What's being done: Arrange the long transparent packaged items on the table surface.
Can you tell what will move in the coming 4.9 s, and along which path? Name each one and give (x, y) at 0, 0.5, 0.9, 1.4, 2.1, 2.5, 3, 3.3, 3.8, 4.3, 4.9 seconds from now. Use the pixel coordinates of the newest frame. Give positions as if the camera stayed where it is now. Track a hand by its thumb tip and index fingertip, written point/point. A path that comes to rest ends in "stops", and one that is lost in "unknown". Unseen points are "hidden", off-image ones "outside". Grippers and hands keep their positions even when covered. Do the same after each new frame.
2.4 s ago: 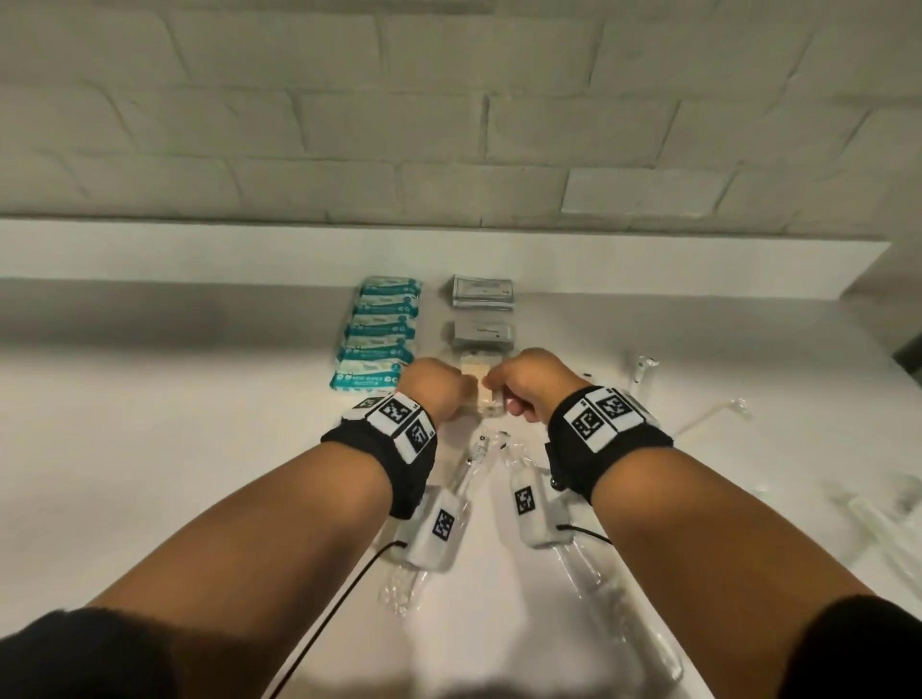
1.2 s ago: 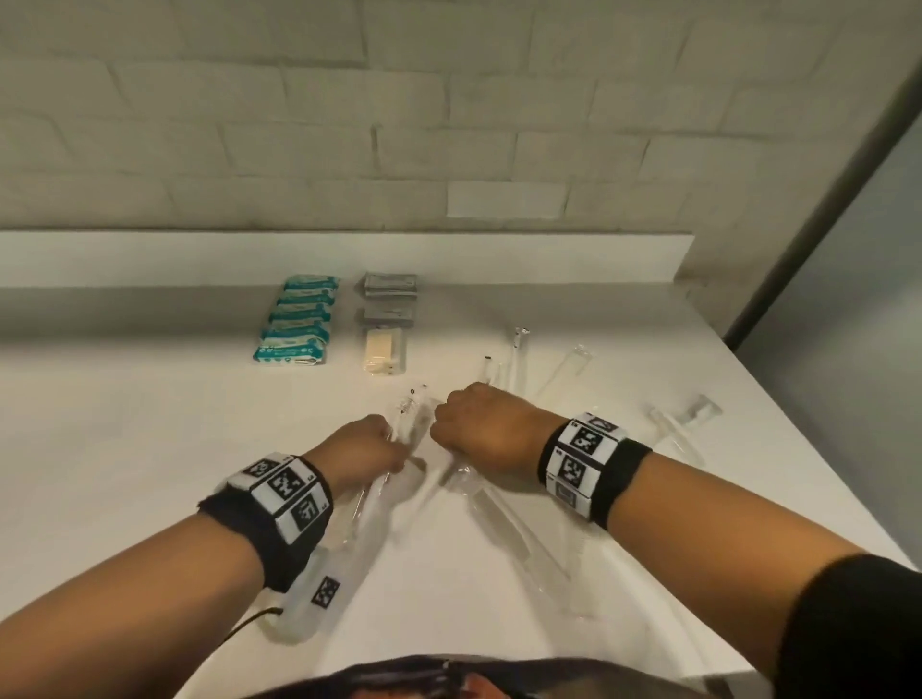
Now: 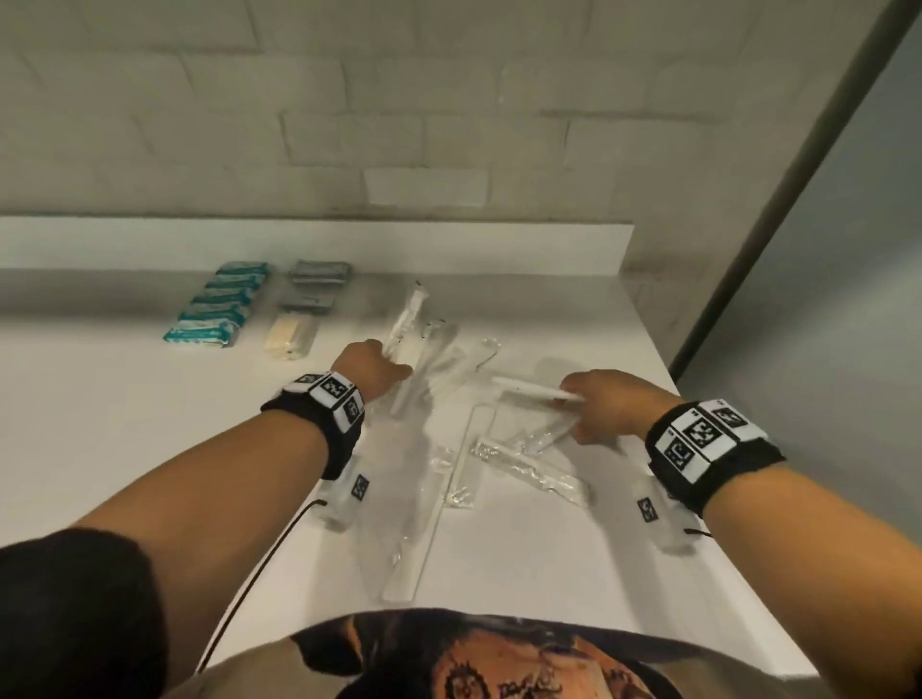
wrapped toothbrush: (403, 323) (395, 310) (399, 285) (401, 316) (413, 310) (413, 310) (400, 312) (399, 304) (397, 307) (399, 307) (394, 296)
wrapped toothbrush: hidden hidden hidden hidden (434, 308) (438, 309) (459, 301) (456, 299) (443, 296) (423, 287) (407, 288)
left hand: (411, 368)/(385, 366) (391, 356)/(382, 352) (415, 324)/(407, 326) (408, 343)/(402, 320) (414, 352)/(394, 329) (391, 333)/(388, 307) (393, 344)/(383, 345) (402, 344)/(389, 325) (388, 341)/(390, 344) (389, 343)/(396, 343) (426, 346)/(421, 328)
right hand: (574, 432)/(569, 411) (498, 331)/(496, 323) (492, 336)/(491, 335) (420, 326)/(423, 319) (424, 338)/(441, 319) (432, 339)/(437, 322) (453, 331)/(462, 321) (434, 327)/(461, 320) (451, 315)/(459, 304) (426, 321)/(424, 309) (462, 346)/(487, 339)

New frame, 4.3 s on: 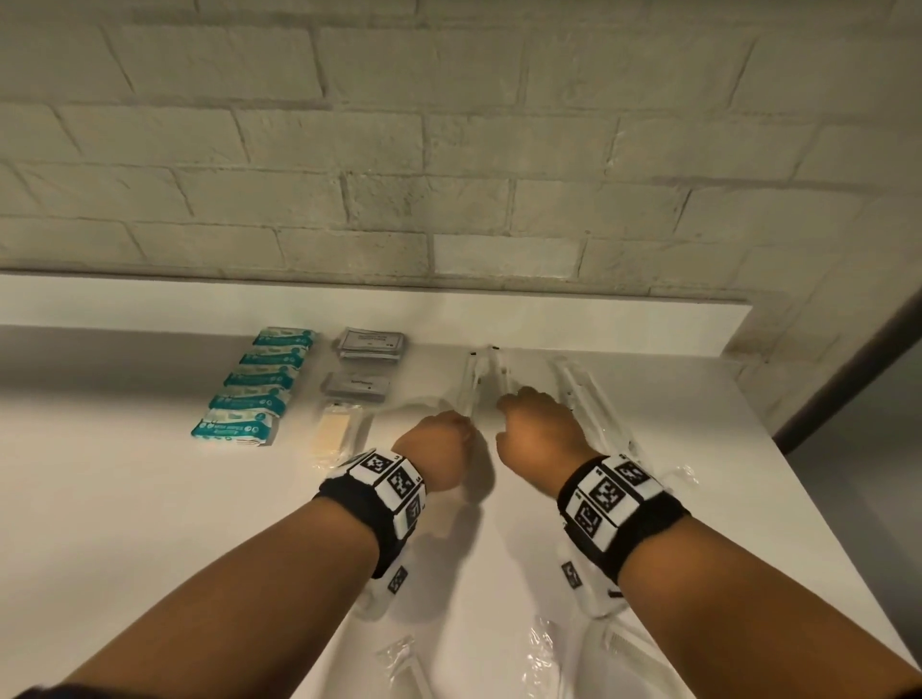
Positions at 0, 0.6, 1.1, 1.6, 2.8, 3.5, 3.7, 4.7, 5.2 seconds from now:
wrapped toothbrush: (503, 386) (472, 388) stops
wrapped toothbrush: (581, 404) (575, 402) (505, 395) (489, 388) stops
wrapped toothbrush: hidden (579, 393) (579, 393) (561, 393) (538, 400) (513, 392) stops
wrapped toothbrush: hidden hidden (592, 390) (592, 390) (592, 390) (581, 375) (566, 424) (559, 395) (545, 390)
left hand: (459, 453)/(464, 446) (506, 462)/(494, 429) (511, 448)/(485, 400) (510, 443)/(509, 388) (520, 457)/(525, 413) (536, 453)/(539, 412) (535, 453)/(540, 412) (536, 452)/(539, 410) (539, 438)/(537, 393)
right hand: (508, 432)/(501, 410) (550, 462)/(576, 448) (535, 409)/(533, 403) (539, 402)/(535, 395) (552, 426)/(546, 419) (615, 384)/(601, 380) (609, 405)/(569, 386) (559, 414)/(564, 380) (540, 408)/(546, 366)

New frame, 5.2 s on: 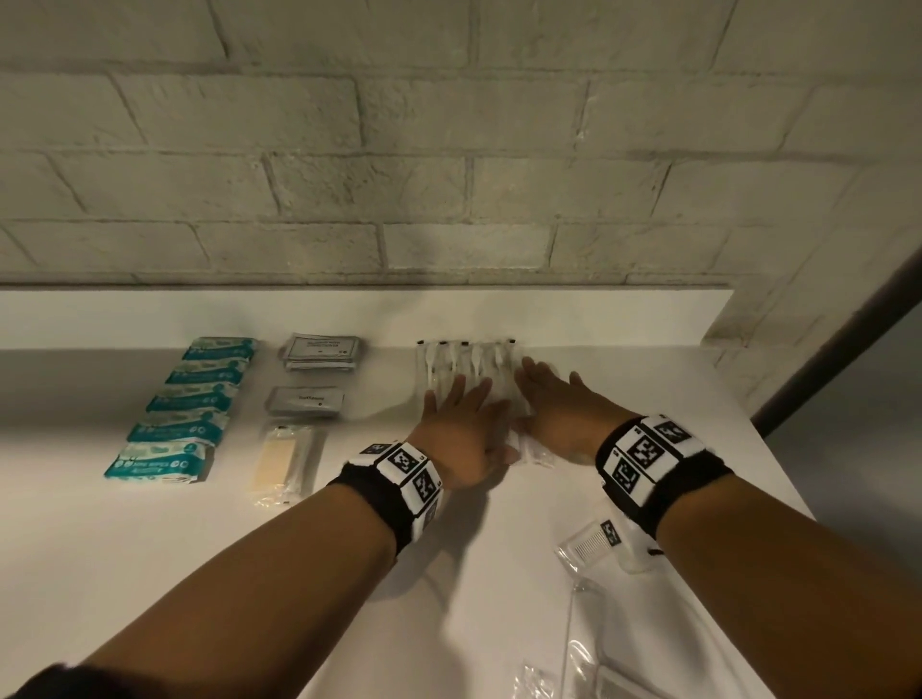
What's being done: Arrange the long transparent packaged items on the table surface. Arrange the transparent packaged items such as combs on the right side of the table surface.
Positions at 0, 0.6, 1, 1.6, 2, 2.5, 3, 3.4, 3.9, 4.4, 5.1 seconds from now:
wrapped toothbrush: (519, 393) (497, 383) (503, 395) stops
wrapped white comb: (582, 641) (582, 641) (582, 641) (569, 653) (563, 612) (491, 639) (391, 698) (403, 679) (538, 454) (571, 387) (548, 401)
wrapped white comb: hidden hidden hidden hidden hidden hidden hidden hidden (624, 565) (680, 480) (618, 425)
left hand: (514, 450)/(510, 397) (488, 462)/(485, 394) (504, 474)/(505, 404) (566, 688)/(583, 631) (560, 685)/(549, 616) outside/(481, 657) outside outside (585, 520)/(550, 505) (627, 421)/(599, 423) (584, 450)/(574, 438)
right hand: (513, 416)/(518, 367) (481, 442)/(480, 378) (558, 440)/(543, 403) (740, 631)/(734, 604) outside outside outside outside (698, 553)/(700, 496) (674, 491)/(677, 487) (638, 461)/(621, 446)

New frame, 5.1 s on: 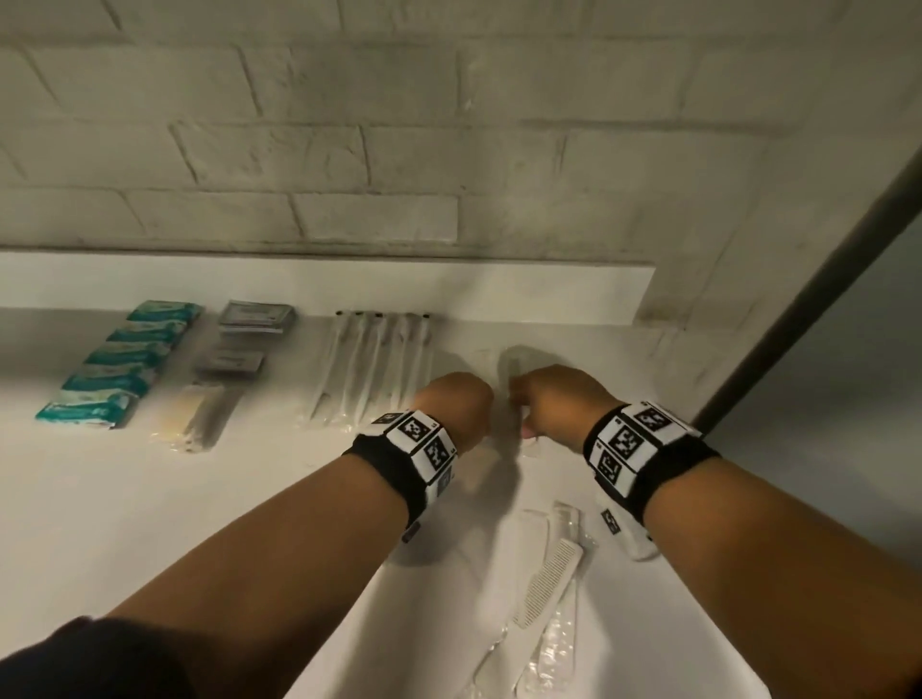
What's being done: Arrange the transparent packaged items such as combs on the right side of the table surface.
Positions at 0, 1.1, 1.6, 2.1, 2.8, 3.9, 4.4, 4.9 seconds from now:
wrapped white comb: (464, 372) (477, 385) (482, 382) hidden hidden (492, 375) stops
wrapped white comb: (517, 396) (514, 387) (514, 387) (514, 387) (516, 375) (523, 366) stops
wrapped white comb: (530, 611) (520, 612) (576, 514) (558, 429) (557, 399) (551, 386) stops
wrapped white comb: (562, 598) (562, 598) (562, 598) (562, 598) (562, 598) (604, 424) (591, 390) (603, 392)
left hand: (482, 418)/(478, 407) (480, 409)/(486, 395) (484, 411)/(489, 387) (526, 429)/(512, 404) (525, 427)/(510, 407) (561, 427)/(542, 393) (562, 427)/(543, 388) (563, 430)/(547, 383)
right hand: (529, 431)/(520, 417) (578, 578)/(539, 550) (605, 453)/(581, 456) (562, 454)/(563, 405) (556, 414)/(561, 390) (596, 443)/(605, 379) (584, 404)/(588, 357) (567, 542)/(552, 539)

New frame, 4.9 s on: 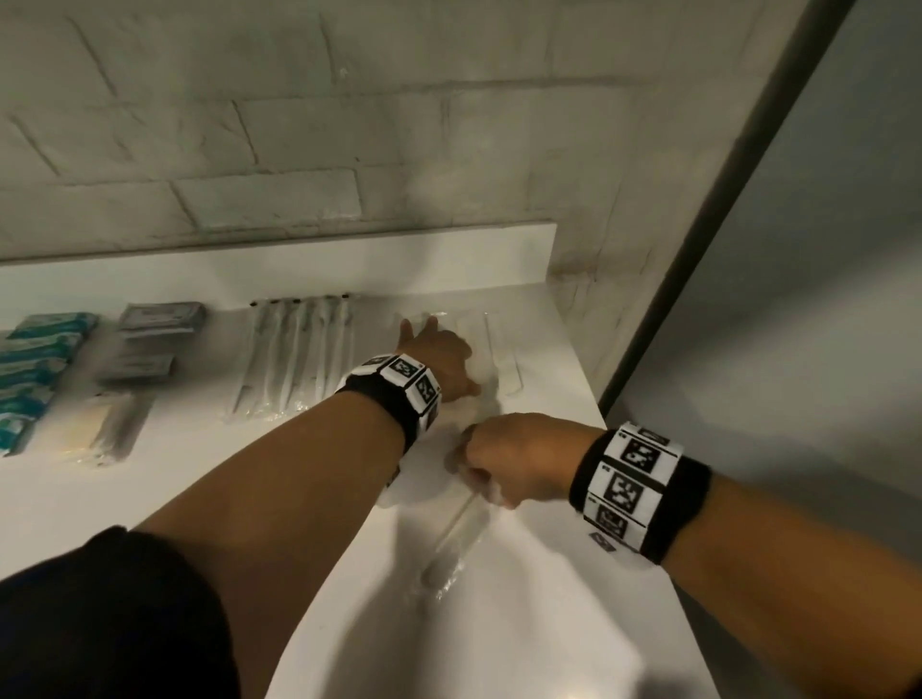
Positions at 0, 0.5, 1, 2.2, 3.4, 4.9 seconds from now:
wrapped white comb: (473, 350) (473, 350) (473, 350) (477, 332) (472, 344) (473, 334)
wrapped white comb: (461, 530) (533, 392) (536, 344) (546, 342) (531, 324) (536, 332)
left hand: (485, 386)/(469, 346) (466, 370)/(469, 350) (469, 363)/(470, 353) (516, 379)/(507, 360) (445, 378)/(441, 342) (523, 403)/(522, 366)
right hand: (492, 486)/(479, 486) (576, 373)/(571, 364) (570, 354)/(566, 352) (552, 379)/(537, 340) (487, 398)/(483, 383) (549, 375)/(549, 371)

